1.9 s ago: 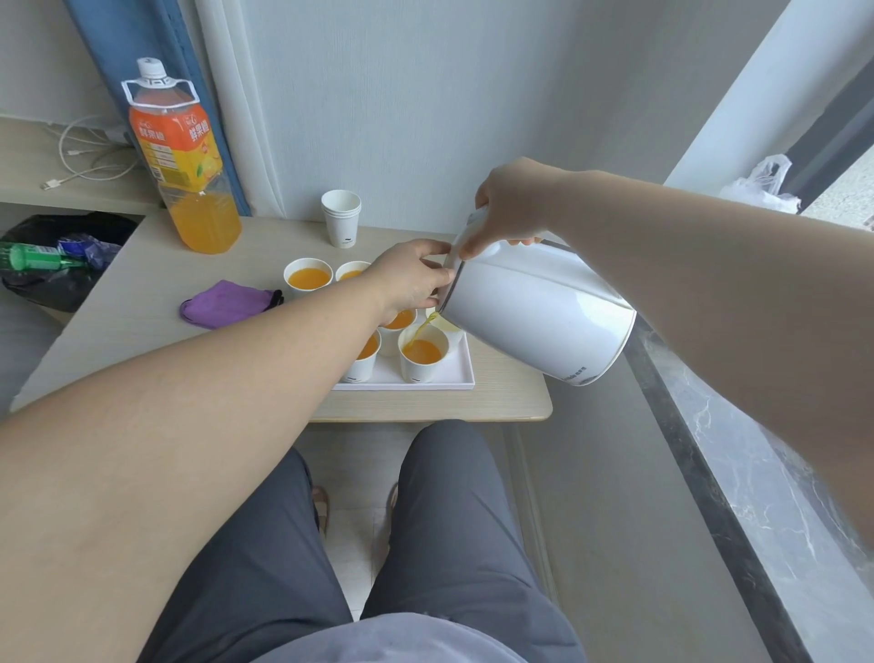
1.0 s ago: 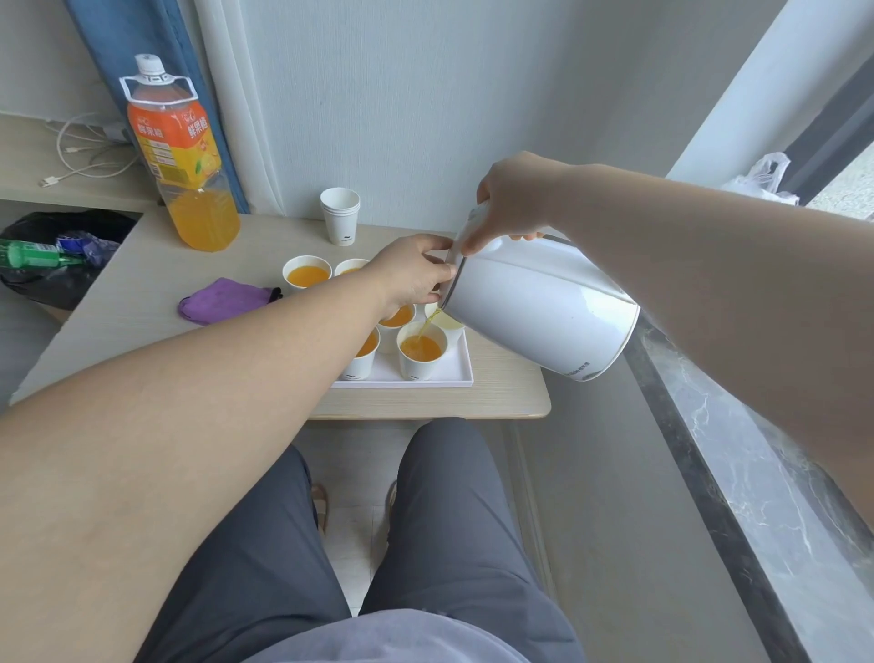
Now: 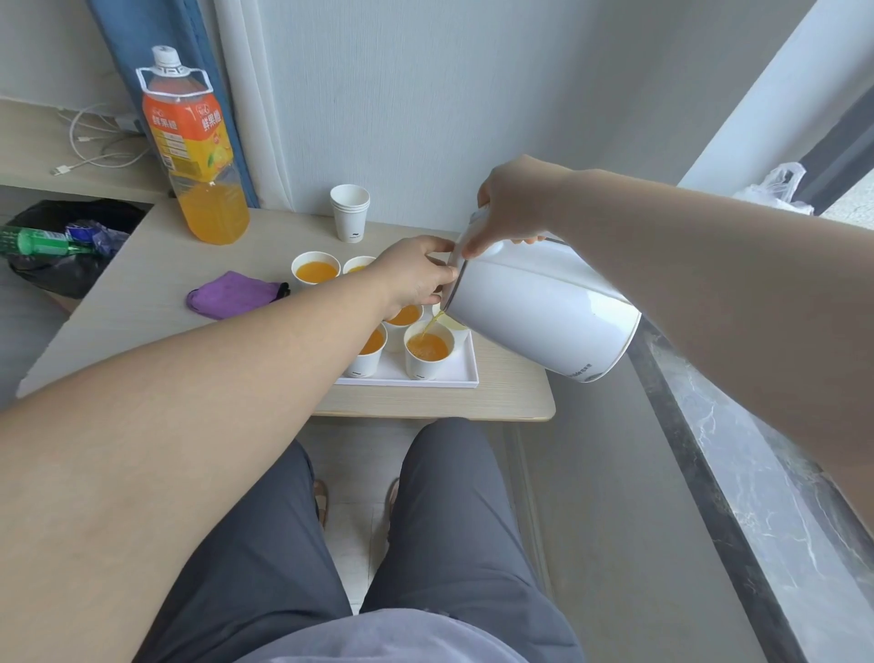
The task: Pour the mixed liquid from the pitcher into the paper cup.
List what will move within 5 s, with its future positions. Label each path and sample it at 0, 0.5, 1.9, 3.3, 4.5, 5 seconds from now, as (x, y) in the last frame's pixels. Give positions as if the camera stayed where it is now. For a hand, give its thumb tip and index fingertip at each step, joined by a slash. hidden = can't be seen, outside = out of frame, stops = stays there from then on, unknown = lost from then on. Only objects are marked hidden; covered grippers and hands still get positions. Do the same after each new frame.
white electric kettle (pitcher): (541, 305) (537, 308) (527, 318) (525, 316) (534, 295) (534, 296)
left hand: (455, 273)/(461, 250) (453, 278)/(459, 255) (447, 280)/(450, 261) (441, 286)/(446, 266) (470, 257)/(471, 245) (459, 270)/(463, 255)
right hand: (463, 252)/(503, 235) (459, 256)/(495, 240) (457, 267)/(493, 252) (452, 268)/(487, 252) (473, 234)/(515, 223) (461, 246)/(499, 240)

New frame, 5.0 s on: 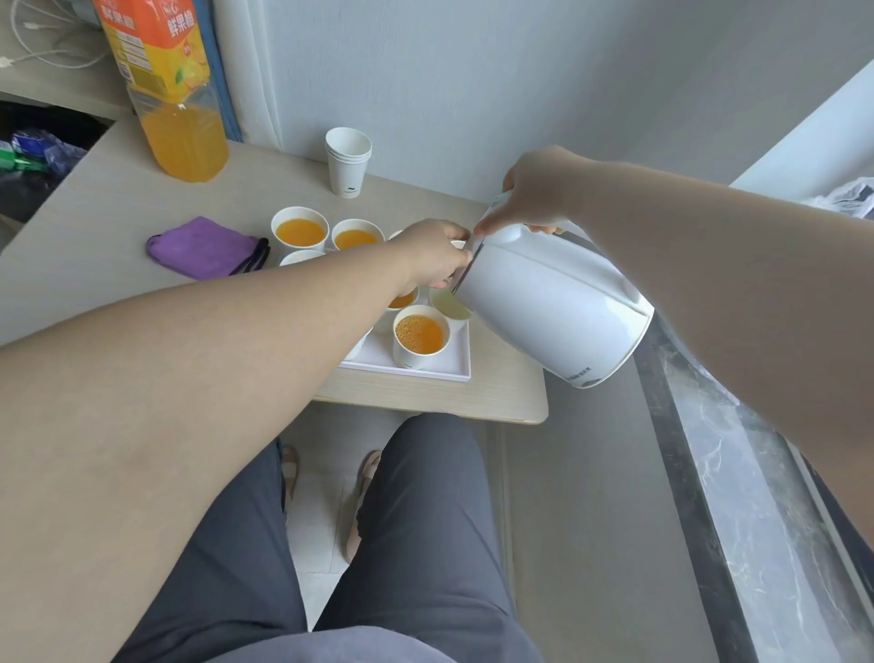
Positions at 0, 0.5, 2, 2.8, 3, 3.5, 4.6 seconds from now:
white electric kettle (pitcher): (550, 302) (554, 299) (566, 285) (564, 283) (565, 283) (565, 281) (550, 293)
left hand: (468, 258)/(474, 240) (470, 257)/(475, 239) (476, 250)/(482, 233) (479, 238)/(479, 228) (482, 234)/(481, 226) (482, 234)/(480, 226) (472, 246)/(467, 238)
right hand: (474, 233)/(520, 230) (468, 235)/(517, 230) (480, 226)/(527, 210) (473, 226)/(521, 210) (474, 228)/(521, 209) (473, 226)/(521, 208) (458, 237)/(501, 221)

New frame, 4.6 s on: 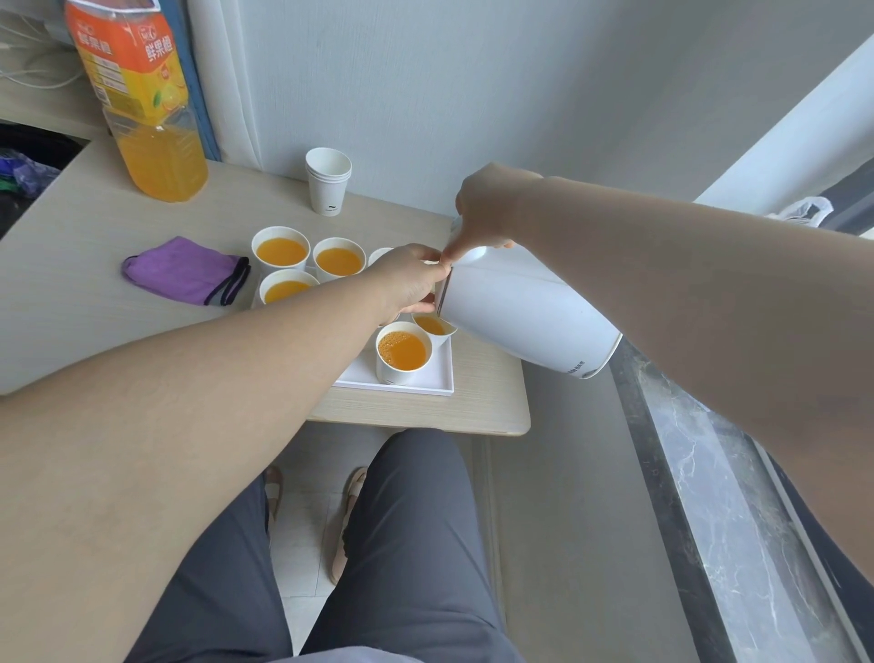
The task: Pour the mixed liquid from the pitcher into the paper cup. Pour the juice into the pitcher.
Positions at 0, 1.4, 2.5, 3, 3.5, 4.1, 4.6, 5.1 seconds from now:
white electric kettle (pitcher): (527, 309) (254, 278) (99, 300) (114, 294) (94, 297) (70, 291) stops
left hand: (451, 264)/(446, 256) (297, 78)/(283, 143) outside outside outside/(26, 207) outside outside outside
right hand: (437, 256)/(478, 240) (195, 147)/(176, 130) (83, 217)/(168, 185) (65, 251)/(179, 204) (100, 235)/(138, 240) (93, 213)/(108, 236) (116, 174)/(162, 181) outside

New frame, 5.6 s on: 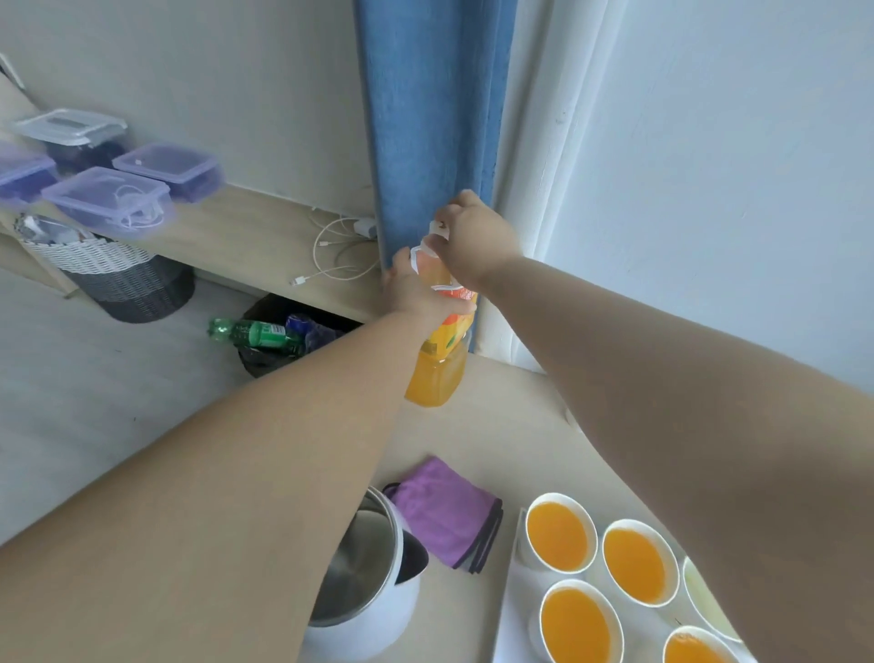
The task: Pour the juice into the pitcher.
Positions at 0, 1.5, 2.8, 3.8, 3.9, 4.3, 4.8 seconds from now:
large orange juice bottle: (440, 325) outside outside outside outside outside outside

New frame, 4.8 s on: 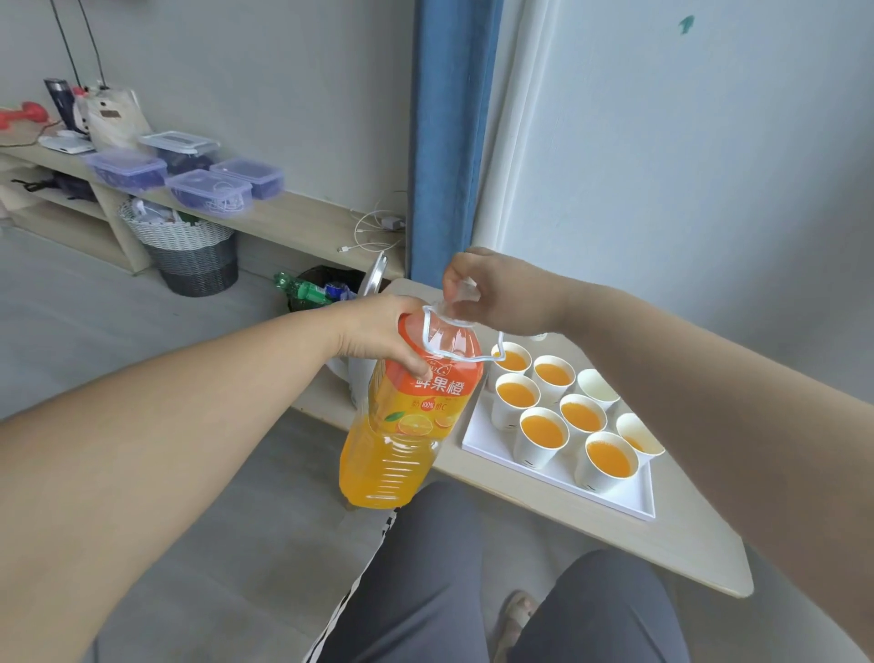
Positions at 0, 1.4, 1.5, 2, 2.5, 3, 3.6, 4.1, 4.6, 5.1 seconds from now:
large orange juice bottle: (411, 407) (353, 430) (354, 428) (428, 367) (531, 363) (544, 350) (527, 350) (519, 347) stops
white bottle cap: (467, 290) (432, 431) (432, 430) (432, 430) (432, 430) hidden hidden hidden hidden hidden
left hand: (430, 378)/(444, 333) (358, 434)/(365, 378) (359, 434)/(366, 376) (420, 350)/(431, 301) (515, 293)/(495, 218) (526, 309)/(469, 246) (491, 314)/(436, 276) (479, 314)/(425, 287) (474, 316)/(419, 291) (473, 317)/(420, 296)
right hand: (449, 303)/(444, 294) (429, 438)/(435, 416) (431, 426)/(435, 402) (430, 427)/(428, 358) (528, 401)/(543, 323) (529, 368)/(536, 292) (507, 372)/(508, 300) (502, 373)/(498, 306) (498, 369)/(495, 308) (496, 368)/(493, 311)

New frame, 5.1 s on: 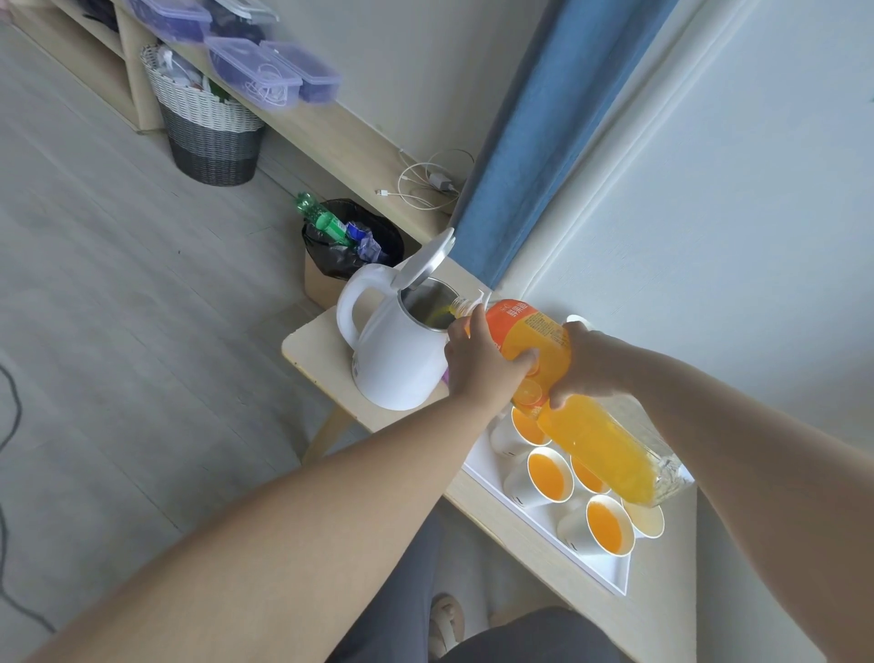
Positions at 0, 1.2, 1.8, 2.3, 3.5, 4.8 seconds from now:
large orange juice bottle: (569, 398) (572, 397) (570, 396) (567, 390) (564, 384) (570, 376)
right hand: (540, 410)/(552, 340) (545, 410)/(556, 342) (544, 408)/(556, 336) (544, 402)/(558, 330) (544, 398)/(556, 327) (554, 394)/(560, 315)

